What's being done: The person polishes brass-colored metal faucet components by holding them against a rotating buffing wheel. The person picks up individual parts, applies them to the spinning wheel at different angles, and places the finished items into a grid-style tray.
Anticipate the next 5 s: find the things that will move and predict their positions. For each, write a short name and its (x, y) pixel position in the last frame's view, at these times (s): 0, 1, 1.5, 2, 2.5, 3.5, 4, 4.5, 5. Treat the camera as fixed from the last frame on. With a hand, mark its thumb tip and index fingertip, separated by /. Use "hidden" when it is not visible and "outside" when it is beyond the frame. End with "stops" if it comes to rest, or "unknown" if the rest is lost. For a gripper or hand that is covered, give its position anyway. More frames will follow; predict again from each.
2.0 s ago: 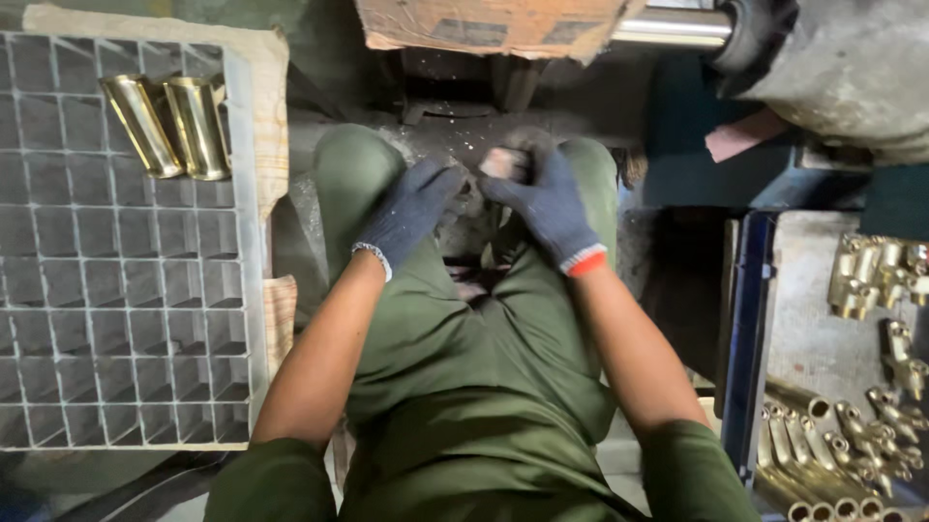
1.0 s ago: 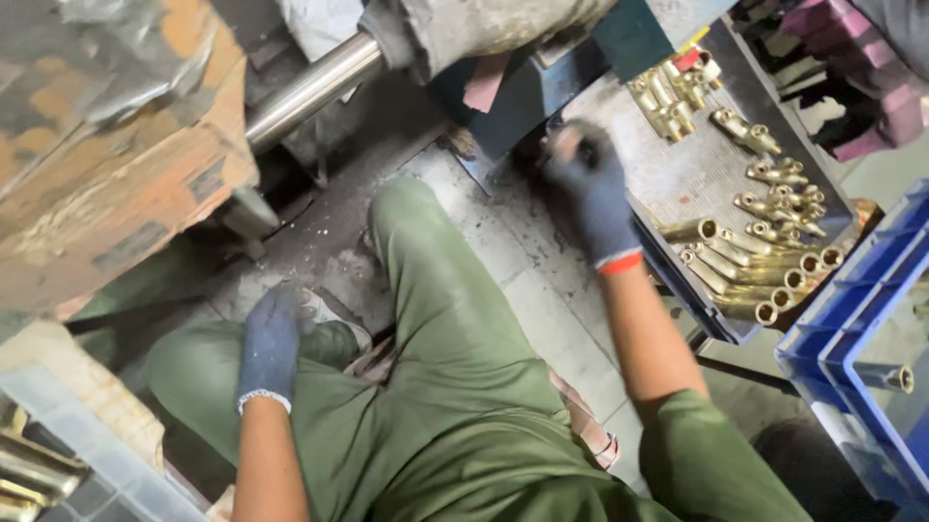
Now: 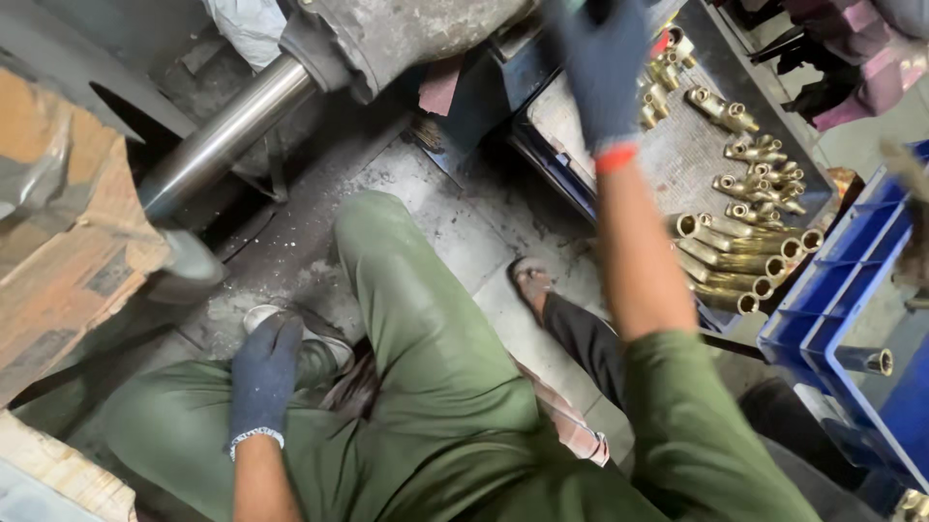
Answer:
green polishing compound block: hidden (318, 216) outside hidden hidden outside stops
left hand: (293, 327)/(292, 320) (293, 341)/(291, 340) (303, 334)/(296, 336) (300, 329)/(293, 324) (293, 330)/(287, 327) (296, 332)/(287, 332) (300, 329)/(289, 331) (301, 332)/(294, 326) (304, 328)/(296, 324)

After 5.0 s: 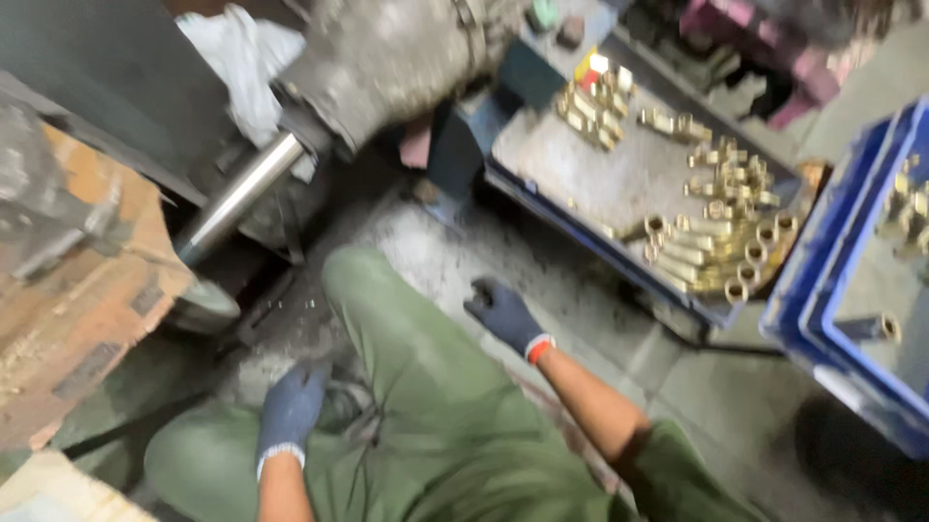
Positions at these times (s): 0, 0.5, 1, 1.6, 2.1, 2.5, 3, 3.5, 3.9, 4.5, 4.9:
brass faucet body with spout: (636, 232) (636, 232) (636, 232) (642, 240) (525, 295) (389, 413) (308, 386) (234, 331) (236, 337) (245, 359) (233, 330)
left hand: (323, 367)/(316, 368) (326, 366)/(318, 365) (329, 362)/(323, 363) (339, 362)/(331, 364) (402, 397)/(361, 365) (379, 445)/(342, 411) (306, 433)/(280, 404) (252, 347)/(244, 361) (231, 350)/(231, 359) (246, 380)/(238, 379) (244, 351)/(228, 353)
right hand: (467, 304)/(473, 285) (482, 298)/(485, 283) (662, 230)/(684, 225) (647, 230)/(671, 225) (568, 272)/(571, 277) (400, 384)/(404, 389) (329, 322)/(316, 327) (277, 276)/(272, 278) (264, 257)/(273, 275) (288, 274)/(295, 292) (281, 268)/(279, 277)

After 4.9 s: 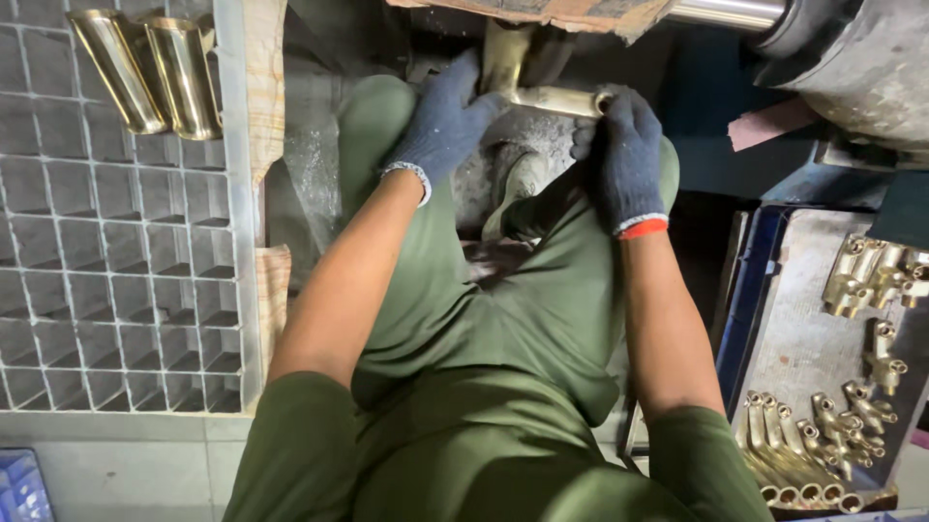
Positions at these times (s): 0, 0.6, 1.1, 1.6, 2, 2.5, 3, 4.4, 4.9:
brass faucet body with spout: (507, 73) (474, 74) (484, 77) (469, 82) (475, 94) (475, 92) (452, 63) (496, 107) (484, 78)
left hand: (501, 103)/(485, 83) (475, 89)/(458, 92) (481, 86)/(467, 95) (463, 76)/(460, 92) (470, 72)/(466, 94) (469, 76)/(456, 94) (459, 85)/(458, 95) (486, 138)/(480, 116) (486, 83)/(470, 89)
right hand: (614, 96)/(595, 97) (594, 82)/(574, 92) (603, 83)/(580, 96) (589, 68)/(566, 86) (594, 77)/(572, 91) (591, 76)/(567, 97) (573, 82)/(554, 99) (619, 133)/(599, 123) (610, 71)/(589, 82)

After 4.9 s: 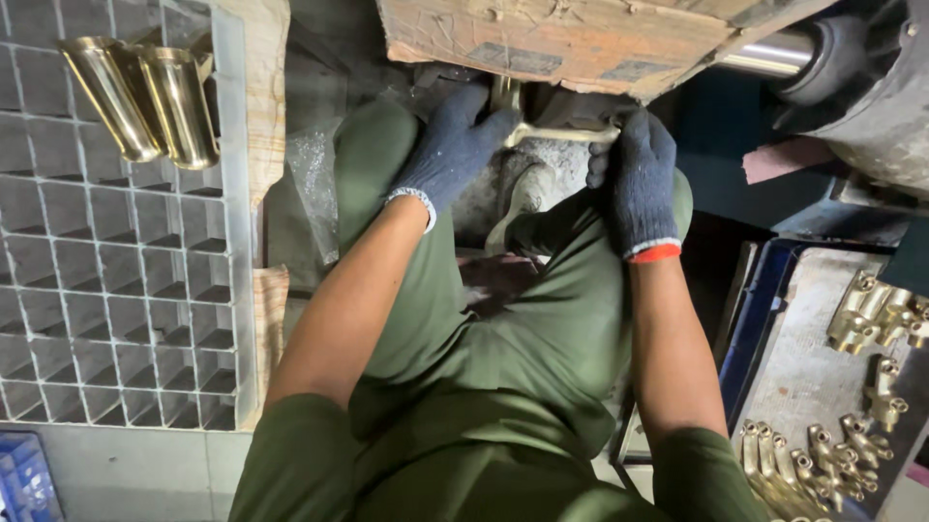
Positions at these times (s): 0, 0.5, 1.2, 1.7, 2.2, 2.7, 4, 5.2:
brass faucet body with spout: (508, 107) (513, 117) (513, 105) (511, 128) (466, 94) (505, 125) (464, 121) (535, 154)
left hand: (512, 115)/(494, 118) (505, 147)/(493, 127) (518, 111)/(503, 115) (503, 106)/(501, 105) (477, 128)/(473, 118) (499, 165)/(484, 95) (468, 154)/(470, 139) (509, 177)/(516, 117)
right hand: (637, 111)/(614, 118) (626, 137)/(608, 131) (631, 120)/(610, 127) (621, 119)/(595, 123) (597, 117)/(574, 133) (591, 110)/(575, 115) (595, 162)/(568, 175) (540, 132)/(544, 121)

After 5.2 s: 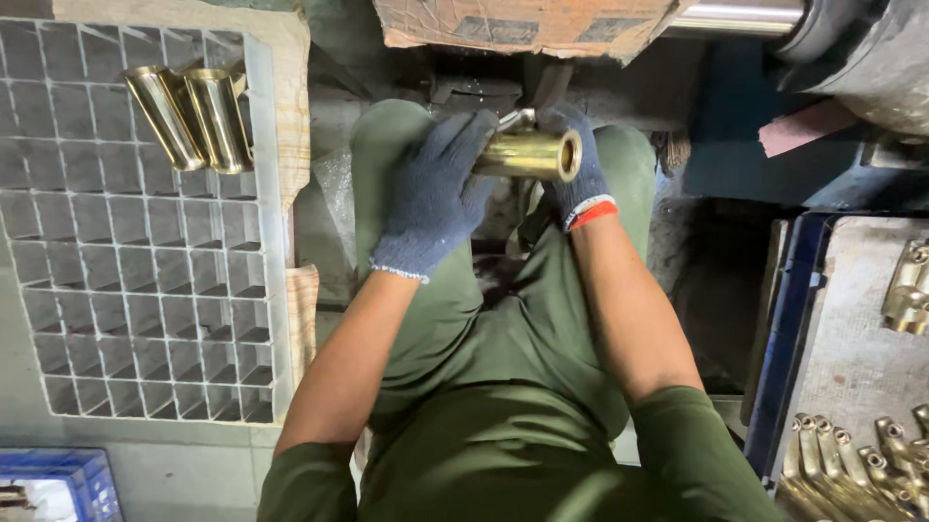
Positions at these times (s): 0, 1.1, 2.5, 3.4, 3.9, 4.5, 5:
brass faucet body with spout: (520, 154) (489, 182) (485, 155) (487, 139) (472, 295) (497, 313) (492, 119)
left hand: (490, 176)/(488, 117) (493, 199)/(508, 200) (483, 150)/(498, 146) (488, 131)/(506, 129) (490, 321)/(475, 266) (477, 382)/(462, 290) (490, 142)/(470, 102)
right hand: (526, 134)/(529, 123) (521, 162)/(522, 124) (520, 119)/(507, 118) (534, 104)/(513, 107) (533, 278)/(516, 254) (545, 313)/(521, 274) (517, 142)/(507, 129)

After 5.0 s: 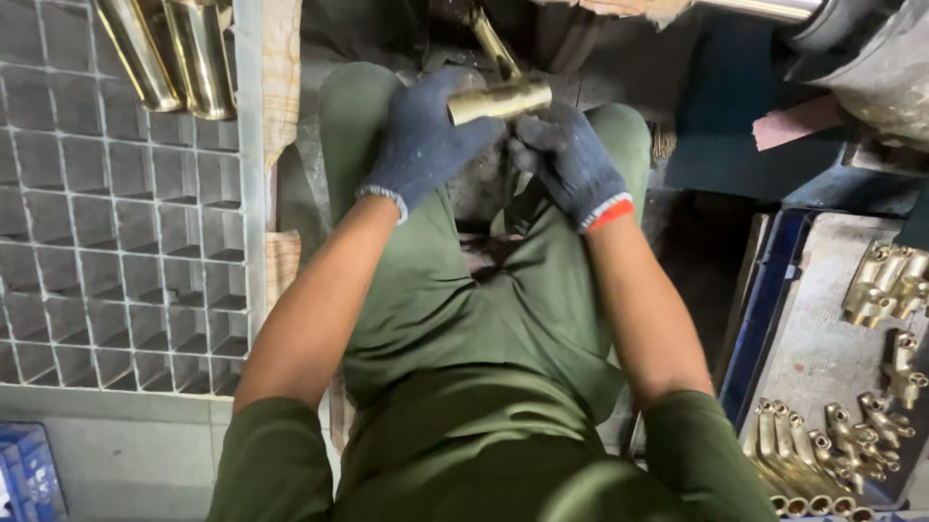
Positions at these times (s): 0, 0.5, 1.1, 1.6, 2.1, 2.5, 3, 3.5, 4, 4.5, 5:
brass faucet body with spout: (499, 101) (504, 83) (511, 238) (523, 140) (517, 120) (513, 134) (512, 103) (487, 256) (511, 124) (505, 108) (496, 104)
left hand: (496, 125)/(478, 82) (506, 100)/(491, 59) (484, 266)/(495, 202) (498, 154)/(500, 124) (472, 121)/(487, 97) (492, 133)/(480, 106) (484, 103)/(476, 77) (465, 285)/(457, 217) (483, 156)/(482, 102) (472, 121)/(479, 85) (459, 129)/(467, 92)
right hand: (523, 127)/(513, 113) (524, 109)/(522, 99) (545, 268)/(540, 237) (553, 158)/(551, 160) (543, 131)/(547, 135) (540, 139)/(534, 136) (537, 121)/(535, 125) (521, 273)/(521, 213) (537, 140)/(529, 120) (526, 132)/(519, 98) (513, 117)/(507, 107)

